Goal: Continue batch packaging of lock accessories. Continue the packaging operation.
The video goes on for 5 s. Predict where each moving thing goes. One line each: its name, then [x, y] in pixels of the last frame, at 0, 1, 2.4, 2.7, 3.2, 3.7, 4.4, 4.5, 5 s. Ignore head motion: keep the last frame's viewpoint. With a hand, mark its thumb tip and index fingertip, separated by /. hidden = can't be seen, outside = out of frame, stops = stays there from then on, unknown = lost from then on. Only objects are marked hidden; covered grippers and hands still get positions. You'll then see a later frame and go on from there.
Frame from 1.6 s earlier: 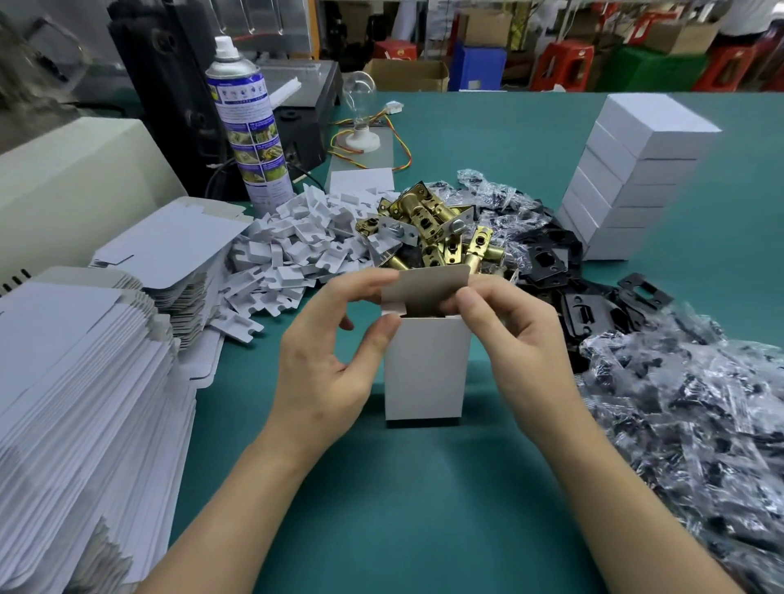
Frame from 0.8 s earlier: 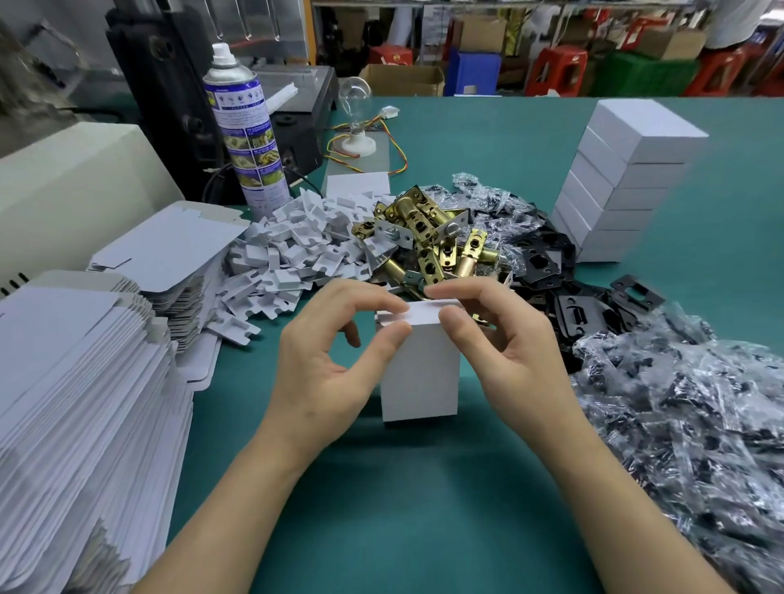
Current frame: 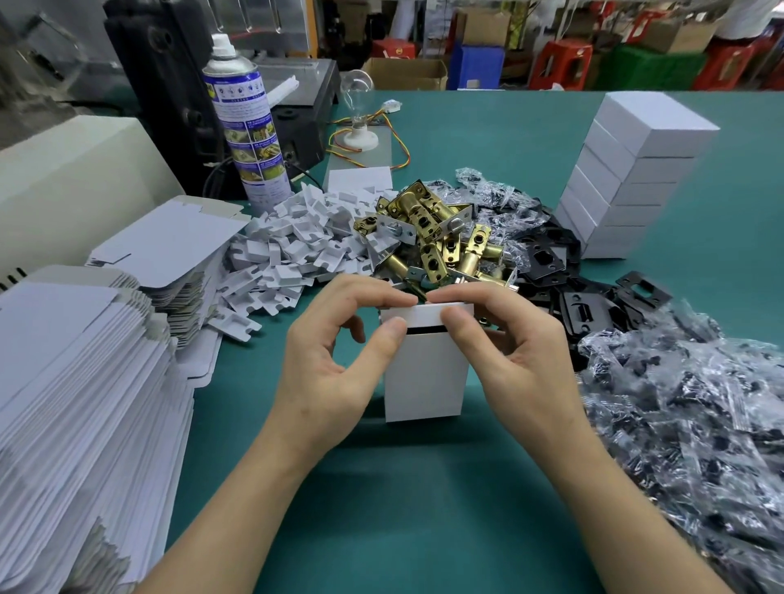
white cardboard box: [425, 365] [423, 367] [388, 326] [391, 310] [365, 91] [352, 156] [359, 167] stops
white cardboard box: [169, 239] [169, 239] [169, 239] [169, 239] [169, 239] [169, 239] [169, 239] [169, 239] [151, 240]
left hand: [396, 318]/[409, 300] [399, 323]/[407, 309] [336, 292]/[340, 287] [324, 283]/[341, 280] [344, 291]/[365, 293] [386, 321]/[404, 326] [391, 321]/[407, 330] [395, 327]/[407, 330] [386, 347]/[399, 343]
right hand: [453, 299]/[432, 293] [444, 323]/[430, 303] [361, 390]/[413, 292] [378, 362]/[416, 286] [384, 120]/[410, 97] [374, 174]/[362, 143] [387, 161]/[363, 128] [346, 135]/[337, 108] [204, 242]/[174, 249]

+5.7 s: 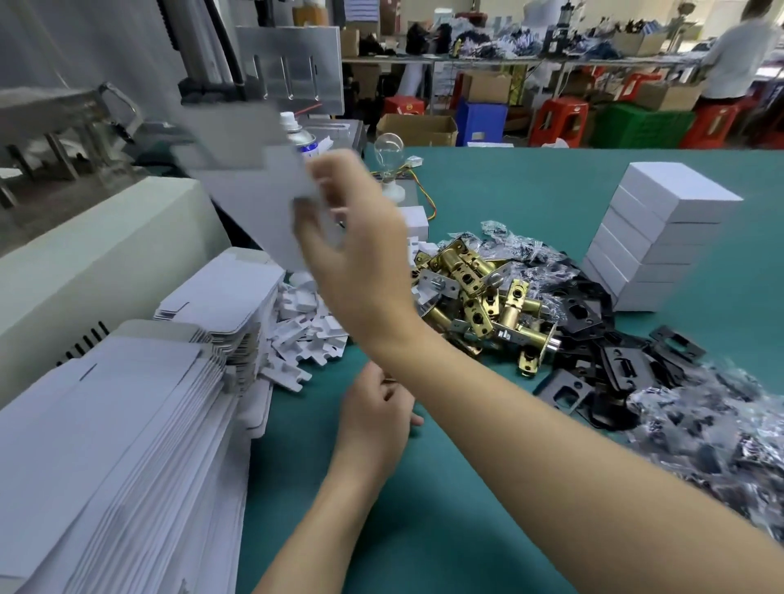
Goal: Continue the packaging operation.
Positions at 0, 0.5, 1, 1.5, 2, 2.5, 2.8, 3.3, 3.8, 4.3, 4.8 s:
white cardboard box: [257, 190] [456, 395] [456, 413] [463, 439] [447, 400] [456, 393] [446, 375] [472, 376] [461, 386] [465, 400] [467, 440]
left hand: [398, 382]/[408, 389] [427, 337]/[458, 354] [460, 351]/[476, 369] [488, 375]/[499, 382] [432, 353]/[443, 356] [441, 378]/[454, 375] [428, 361]/[436, 363] [445, 372]/[445, 379] [455, 372]/[420, 302] [459, 376]/[431, 311] [453, 371]/[451, 358]
right hand: [311, 207]/[307, 188] [487, 351]/[505, 320] [459, 369]/[472, 312] [480, 365]/[493, 372] [473, 358]/[465, 348] [485, 357]/[479, 351] [466, 368]/[456, 377] [495, 345]/[507, 312] [496, 346]/[488, 310] [493, 359]/[479, 321] [498, 341]/[490, 377]

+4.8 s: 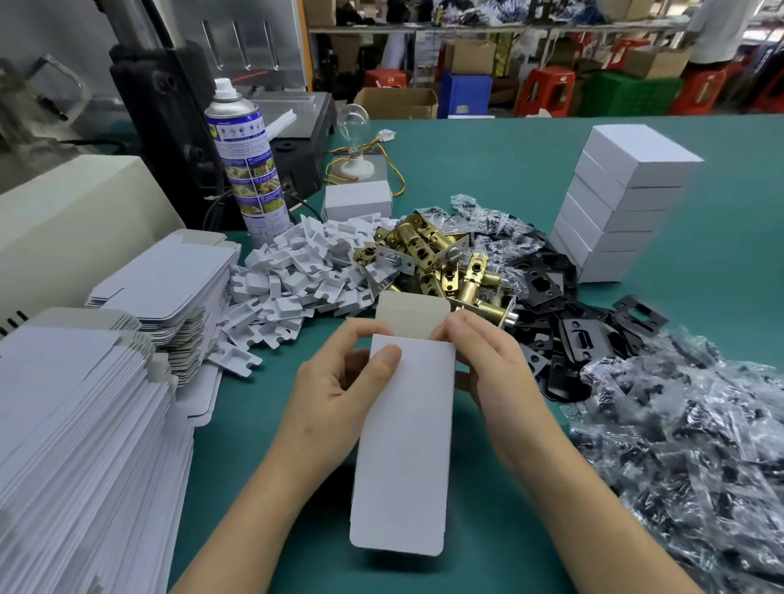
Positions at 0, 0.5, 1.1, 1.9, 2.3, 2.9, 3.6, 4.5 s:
white cardboard box: [405, 419] [404, 436] [393, 437] [397, 442] [398, 451] [410, 469] [409, 425] [416, 396]
left hand: [390, 349]/[393, 336] [398, 355]/[404, 347] [396, 355]/[403, 340] [404, 361]/[404, 331] [412, 368]/[412, 320] [424, 391]/[422, 324] [436, 412]/[414, 346] [446, 435]/[425, 346]
right hand: [441, 317]/[431, 354] [437, 356]/[422, 308] [438, 349]/[418, 318] [419, 347]/[401, 334] [430, 352]/[408, 341] [416, 366]/[418, 373] [439, 343]/[420, 339] [439, 337]/[417, 326]

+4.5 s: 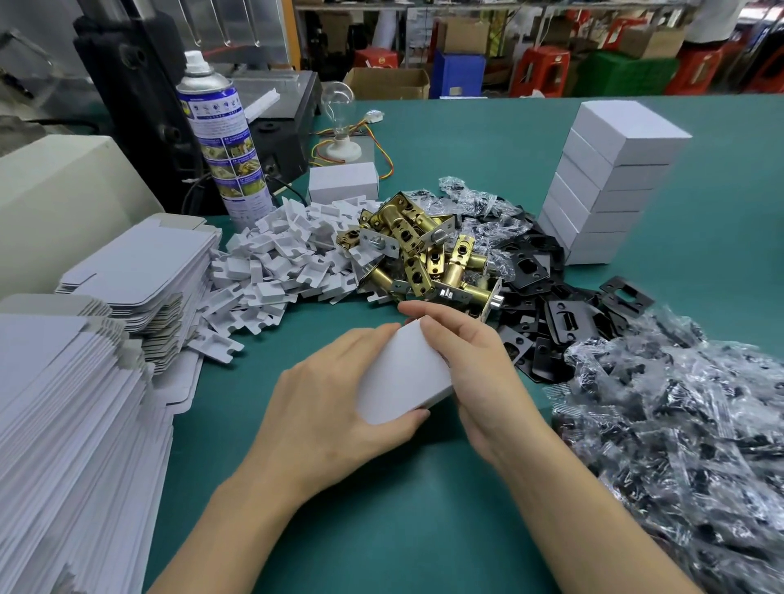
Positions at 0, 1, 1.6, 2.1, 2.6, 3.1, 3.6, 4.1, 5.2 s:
white cardboard box: [398, 380] [389, 375] [391, 374] [389, 376] [385, 387] [346, 396] [363, 293] [439, 387] [428, 386]
left hand: [427, 417]/[407, 328] [416, 414]/[404, 329] [416, 413]/[403, 323] [411, 409]/[402, 326] [414, 410]/[401, 341] [370, 342]/[368, 321] [374, 347]/[369, 302] [416, 428]/[427, 383] [408, 436]/[416, 390]
right hand: [422, 320]/[399, 309] [416, 321]/[388, 297] [434, 344]/[396, 288] [425, 343]/[389, 306] [376, 308]/[368, 292] [367, 408]/[364, 321] [398, 329]/[396, 333] [453, 290]/[454, 304] [412, 203]/[435, 201]

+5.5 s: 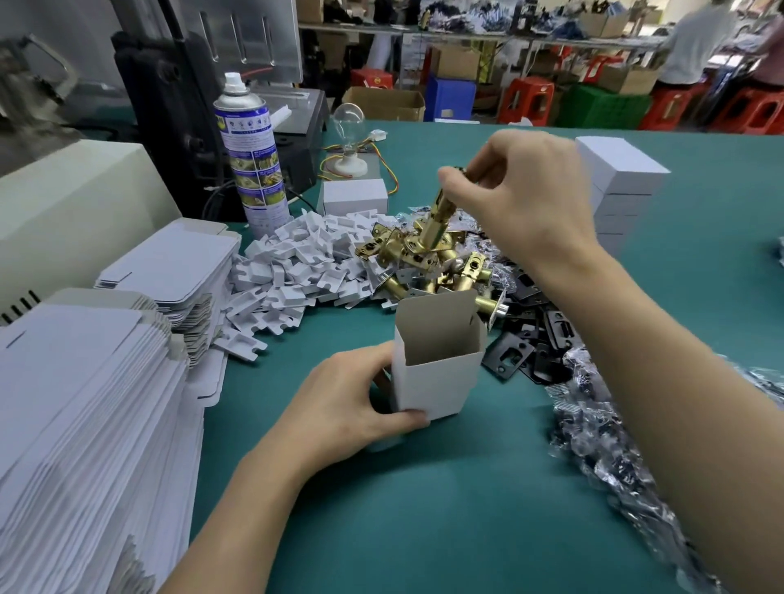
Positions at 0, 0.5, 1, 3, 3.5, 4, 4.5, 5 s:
white cardboard box: [436, 367] [427, 355] [422, 362] [424, 383] [432, 369] [421, 376] [431, 366] [431, 366]
brass door latch: [437, 220] [448, 294] hidden hidden hidden hidden [436, 343] [436, 343]
white plastic clip: [240, 344] [240, 344] [240, 344] [229, 228] [435, 318] [405, 335] hidden hidden
left hand: [425, 420]/[428, 368] [423, 408]/[418, 356] [420, 408]/[419, 362] [418, 415]/[418, 373] [416, 415]/[424, 364] [415, 414]/[420, 370] [416, 416]/[424, 369] [417, 415]/[426, 370]
right hand: [445, 164]/[467, 182] [492, 229]/[499, 267] [428, 310]/[464, 322] [233, 265]/[268, 219] [438, 308]/[422, 309] [409, 332]/[397, 320] [495, 270]/[513, 300] [488, 372]/[516, 341]

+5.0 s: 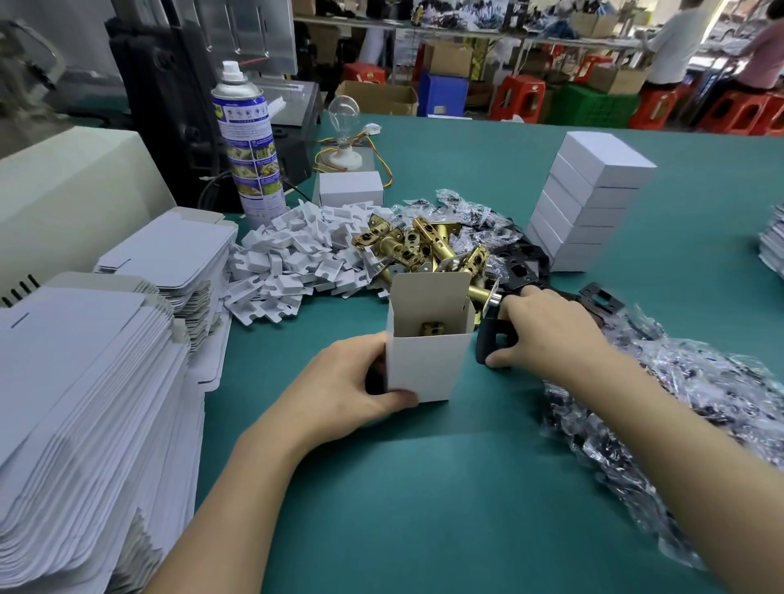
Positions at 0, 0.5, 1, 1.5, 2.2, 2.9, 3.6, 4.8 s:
black metal strike plate: [494, 339] [494, 240] [412, 323] hidden hidden hidden hidden hidden
small plastic bag of screws: hidden hidden hidden hidden [558, 375] [416, 303] hidden hidden
left hand: [414, 397]/[423, 355] [415, 397]/[422, 353] [415, 399]/[423, 356] [415, 400]/[422, 354] [416, 398]/[426, 352] [413, 398]/[422, 350] [420, 368]/[411, 319] [403, 313]/[401, 289]
right hand: [482, 358]/[508, 329] [511, 244]/[508, 233] [426, 309]/[415, 319] [487, 270]/[492, 272] [538, 366]/[537, 369] [422, 279]/[421, 276] [495, 273]/[491, 272] [450, 302]/[461, 288]

